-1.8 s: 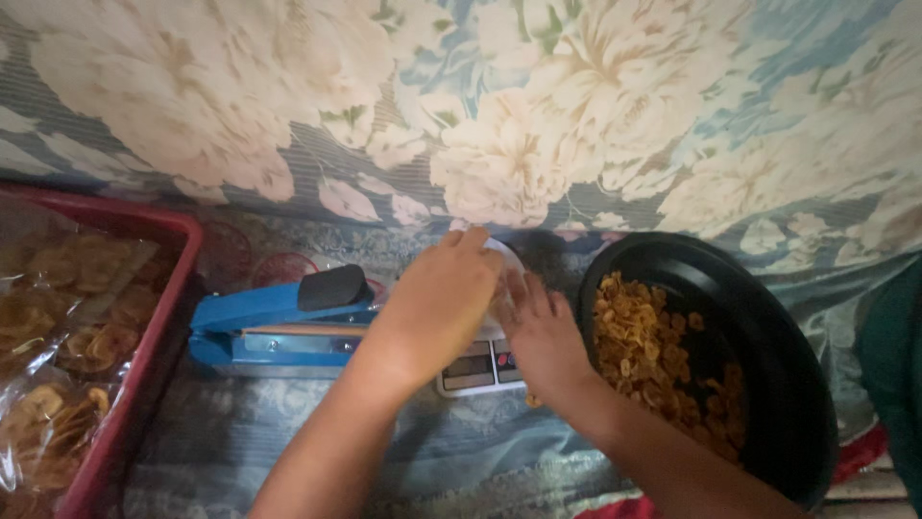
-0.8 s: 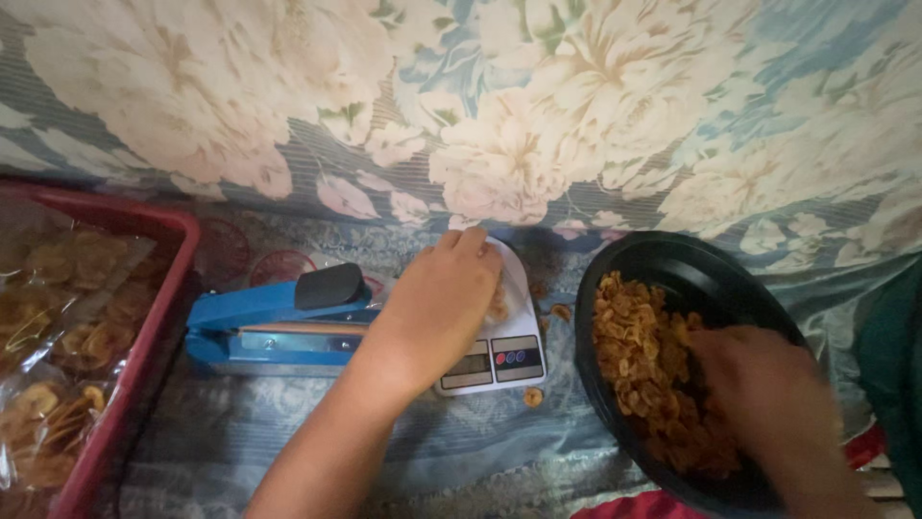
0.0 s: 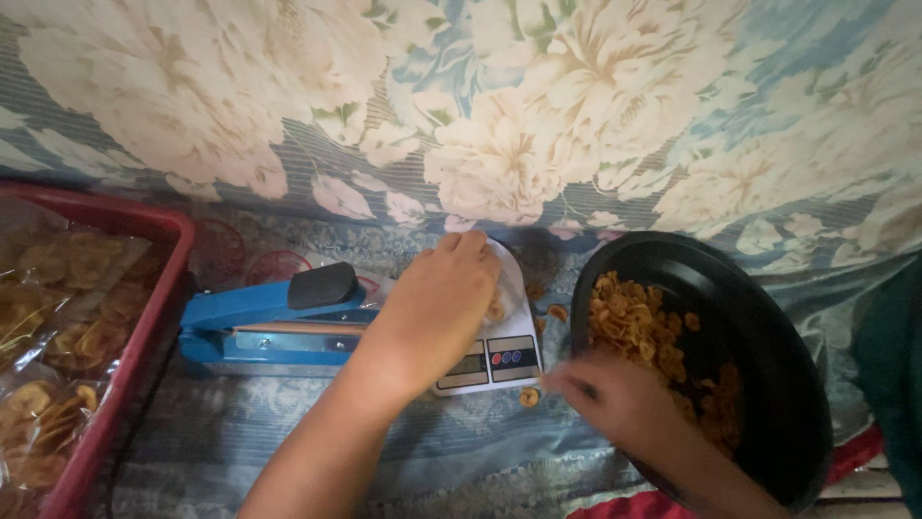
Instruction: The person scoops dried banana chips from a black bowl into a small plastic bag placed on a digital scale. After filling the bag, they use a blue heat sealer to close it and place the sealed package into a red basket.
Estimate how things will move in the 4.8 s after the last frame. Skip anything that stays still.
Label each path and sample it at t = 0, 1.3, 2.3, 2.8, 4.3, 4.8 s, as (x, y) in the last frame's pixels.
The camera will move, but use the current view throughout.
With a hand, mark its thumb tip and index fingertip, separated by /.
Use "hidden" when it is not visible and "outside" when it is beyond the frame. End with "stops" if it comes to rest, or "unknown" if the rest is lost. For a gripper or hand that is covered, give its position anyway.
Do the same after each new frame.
small clear plastic bag of banana chips: (497, 300) (499, 293) (533, 305) (559, 342) (577, 195) (582, 201)
left hand: (478, 298)/(487, 279) (482, 302)/(492, 288) (509, 366)/(564, 297) (515, 366)/(534, 320) (527, 227)/(516, 199) (527, 212)/(528, 205)
right hand: (558, 386)/(553, 377) (546, 372)/(515, 334) (577, 289)/(570, 281) (623, 346)/(603, 333) (641, 179)/(627, 179) (649, 177)/(630, 171)

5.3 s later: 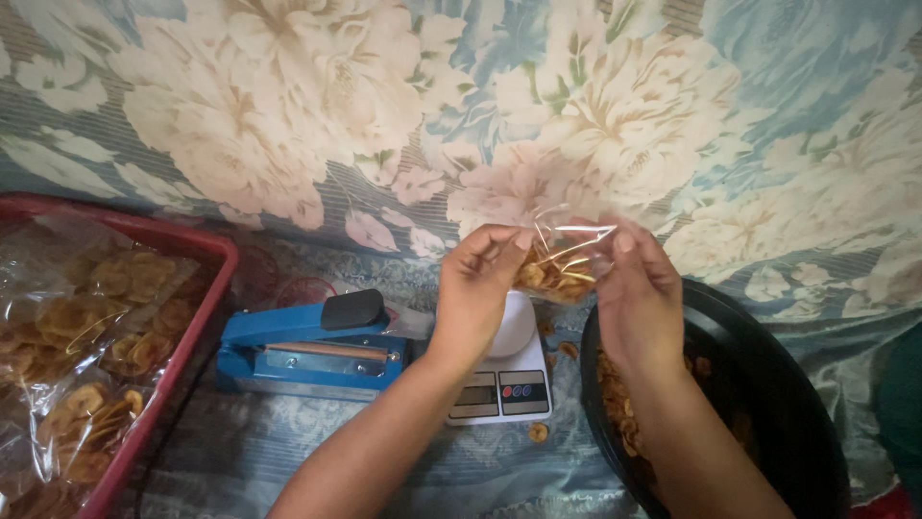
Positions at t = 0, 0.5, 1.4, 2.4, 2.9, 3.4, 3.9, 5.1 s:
small clear plastic bag of banana chips: (565, 259) (547, 262) (561, 245) (557, 245) (552, 257) (535, 249) (333, 319) (294, 375)
left hand: (524, 242)/(533, 240) (549, 257)/(544, 246) (538, 249)/(536, 251) (514, 233)/(530, 234) (515, 231)/(526, 244) (502, 194)/(491, 157) (295, 362)/(305, 343) (306, 410)/(287, 391)
right hand: (617, 240)/(602, 225) (583, 249)/(576, 233) (575, 264)/(574, 245) (591, 239)/(582, 230) (589, 242)/(574, 225) (560, 233)/(549, 226) (356, 271)/(334, 262) (336, 365)/(310, 315)

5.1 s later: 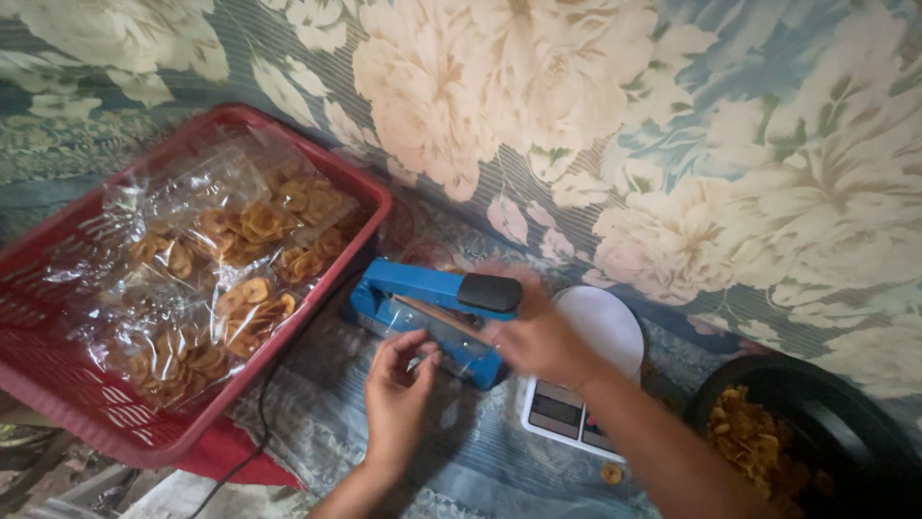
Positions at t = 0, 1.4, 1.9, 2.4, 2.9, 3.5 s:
small clear plastic bag of banana chips: (439, 324) (450, 291) (447, 291) (445, 294) (442, 322) (439, 300)
left hand: (435, 358)/(424, 335) (419, 360)/(407, 335) (416, 347)/(425, 345) (430, 338)/(442, 352) stops
right hand: (481, 333)/(476, 277) (502, 345)/(477, 311) (510, 344)/(478, 312) (507, 348)/(476, 313) (495, 318)/(465, 285) (495, 341)/(473, 306)

